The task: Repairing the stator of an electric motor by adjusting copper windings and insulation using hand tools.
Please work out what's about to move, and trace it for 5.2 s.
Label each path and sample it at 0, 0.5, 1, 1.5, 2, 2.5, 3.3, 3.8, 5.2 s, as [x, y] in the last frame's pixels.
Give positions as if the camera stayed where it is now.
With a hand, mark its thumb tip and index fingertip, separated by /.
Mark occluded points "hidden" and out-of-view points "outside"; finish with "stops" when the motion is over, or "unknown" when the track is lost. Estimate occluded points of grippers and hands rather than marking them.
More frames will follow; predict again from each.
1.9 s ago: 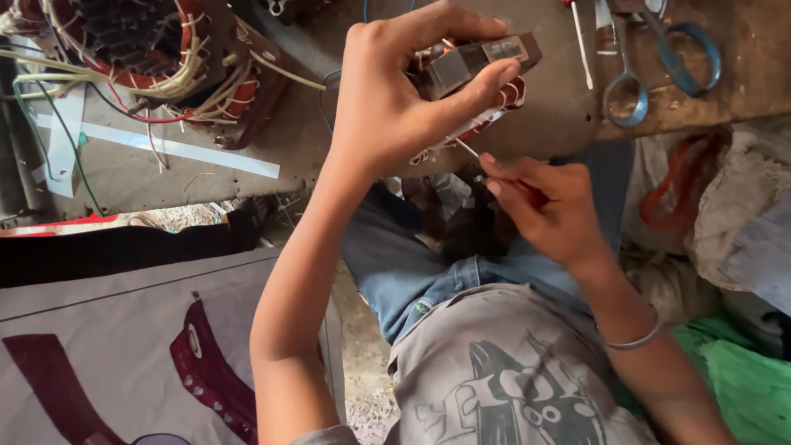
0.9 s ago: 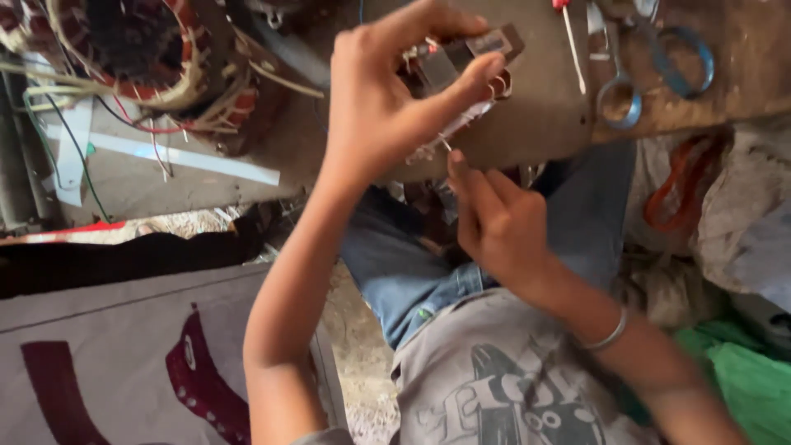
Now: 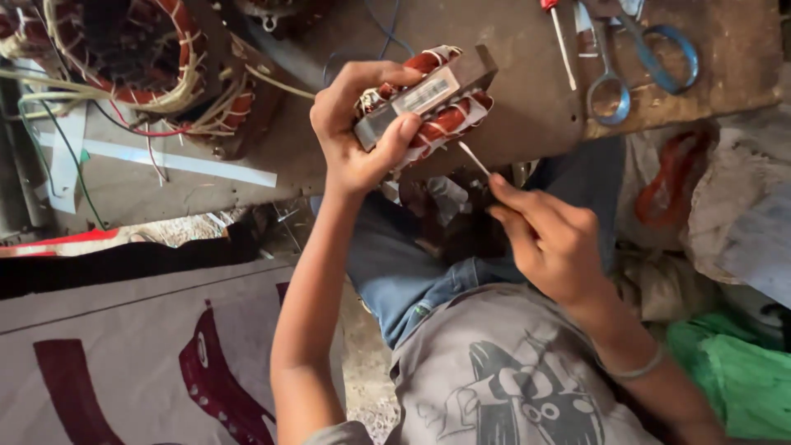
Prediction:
small copper-wound stator with barcode label: [426, 101] [433, 101] [432, 101] [426, 95] [430, 90] [438, 87] [434, 93] [435, 98] [414, 99]
red-handled screwdriver: [484, 171] [464, 153] [466, 146] [474, 165] [448, 139] [457, 142] [451, 146] [474, 185] [442, 149]
left hand: [410, 117]/[401, 74] [469, 94]/[447, 47] [471, 96]/[444, 53] [460, 82]/[435, 54] [466, 74]/[441, 44] [471, 78]/[445, 49] [467, 85]/[416, 10] [468, 95]/[396, 21] [408, 84]/[399, 71]
right hand: [499, 205]/[495, 177] [482, 184]/[475, 158] [488, 170]/[479, 153] [481, 189]/[452, 157] [474, 187]/[448, 141] [453, 172]/[463, 158] [469, 184]/[461, 148] [463, 189]/[457, 156] [464, 177]/[447, 157]

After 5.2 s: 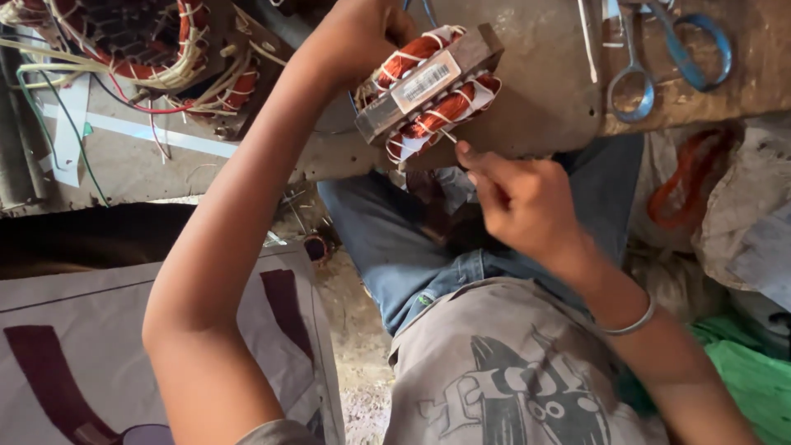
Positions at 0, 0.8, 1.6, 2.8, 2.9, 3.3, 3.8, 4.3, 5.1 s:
small copper-wound stator with barcode label: [428, 87] hidden [446, 90] [456, 78] [459, 75] [455, 75] [460, 76] [445, 75] [461, 65]
red-handled screwdriver: [455, 141] [461, 164] [451, 144] [485, 177] [486, 174] [480, 172] [486, 168] [457, 156] [508, 182]
right hand: [476, 173]/[460, 150] [457, 181]/[457, 137] [465, 178]/[443, 134] [475, 182]/[470, 152] [474, 182]/[471, 151] [473, 178]/[463, 154] [473, 176]/[467, 148] [447, 168]/[440, 139] [457, 181]/[455, 148]

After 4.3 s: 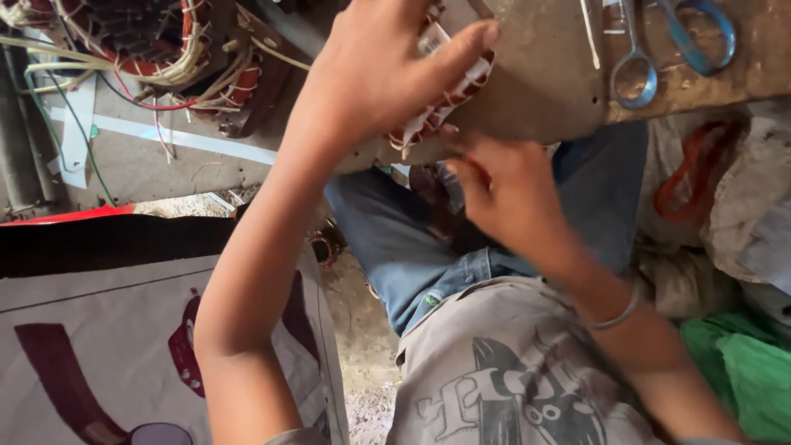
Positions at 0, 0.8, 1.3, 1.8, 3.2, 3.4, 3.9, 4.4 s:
small copper-wound stator with barcode label: [445, 68] [460, 56] [484, 43] [483, 43] [480, 48] [482, 47] [484, 39] [490, 36]
red-handled screwdriver: [460, 151] [512, 177] [546, 194] [520, 134] [514, 151] [518, 144] [476, 116] [485, 126]
left hand: [486, 34]/[447, 1] [512, 32]/[455, 3] [528, 24]/outside [536, 11]/outside [526, 28]/outside [524, 33]/outside [526, 18]/outside [533, 9]/outside
right hand: [449, 164]/[442, 134] [459, 176]/[457, 143] [536, 204]/[539, 166] [514, 147]/[500, 112] [498, 161]/[491, 125] [501, 155]/[492, 126] [490, 154]/[479, 119] [484, 148]/[470, 112]

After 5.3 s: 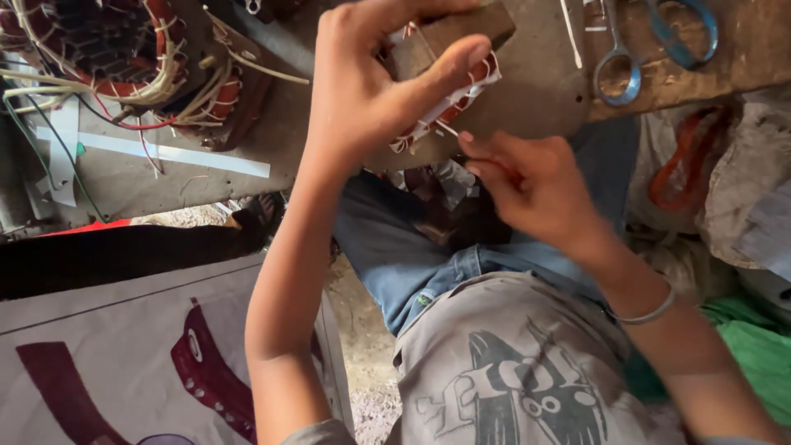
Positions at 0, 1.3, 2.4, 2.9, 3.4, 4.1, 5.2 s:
small copper-wound stator with barcode label: [447, 62] [439, 57] [425, 72] [408, 106] [411, 101] [418, 107] [418, 99]
red-handled screwdriver: [484, 153] [459, 138] [483, 153] [458, 153] [468, 153] [479, 153] [475, 145]
left hand: [483, 49]/[460, 1] [476, 34]/[455, 5] [438, 65]/[430, 16] [398, 142]/[356, 56] [359, 77]/[381, 40] [413, 94]/[405, 68] [419, 73]/[406, 51]
right hand: [473, 165]/[467, 149] [446, 153]/[425, 114] [471, 163]/[451, 140] [486, 179]/[464, 133] [482, 168]/[445, 130] [492, 171]/[454, 142] [488, 172]/[450, 140]

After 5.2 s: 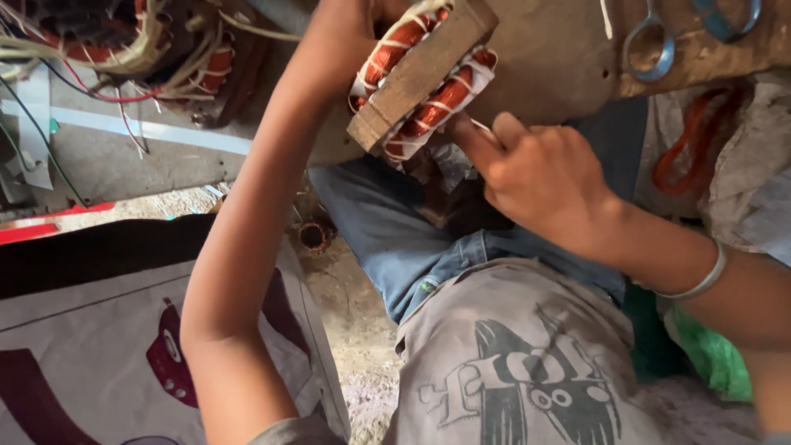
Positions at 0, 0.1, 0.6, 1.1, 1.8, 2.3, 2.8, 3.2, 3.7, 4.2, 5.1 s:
small copper-wound stator with barcode label: [423, 77] [423, 78] [435, 88] [428, 75] [415, 54] [423, 55] [478, 52] [509, 55] [492, 50] outside outside
red-handled screwdriver: [482, 127] [475, 128] [470, 134] [465, 139] [452, 118] [543, 165] [642, 215] [561, 260] [443, 236] [457, 242] [689, 61]
left hand: [425, 48]/[411, 23] [425, 47]/[409, 30] [397, 21]/[398, 4] [458, 54]/outside [444, 33]/outside [450, 30]/outside [554, 96]/[559, 58] [508, 212]/[486, 233] [405, 190]/[417, 227] [421, 190]/[427, 228] [460, 48]/[442, 22]
right hand: [494, 157]/[456, 121] [485, 159]/[453, 124] [477, 159]/[462, 125] [465, 171]/[439, 120] [461, 160]/[446, 128] [476, 156]/[455, 117] [620, 219]/[635, 185] [548, 278]/[544, 249] [521, 133]/[492, 91] outside [632, 92]/[644, 48]

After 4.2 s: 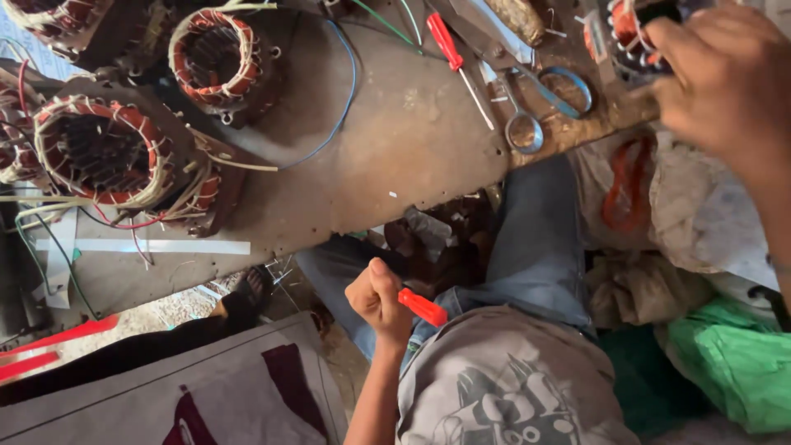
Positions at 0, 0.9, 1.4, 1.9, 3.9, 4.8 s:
small copper-wound stator with barcode label: [643, 35] [626, 29] stops
red-handled screwdriver: [415, 303] [531, 144] [553, 212] [622, 245] [448, 110] [448, 110]
copper-wound stator with white lacing: hidden hidden [312, 3] hidden [380, 171] [384, 158]
wooden stick: [519, 17] [519, 17] [519, 17] [519, 17] hidden [485, 242]
left hand: [376, 263]/[391, 295] [372, 157]/[351, 144] unknown
right hand: [661, 85]/[659, 49] [508, 166]/[508, 133] [543, 219]/[551, 191] [603, 243]/[615, 217] unknown

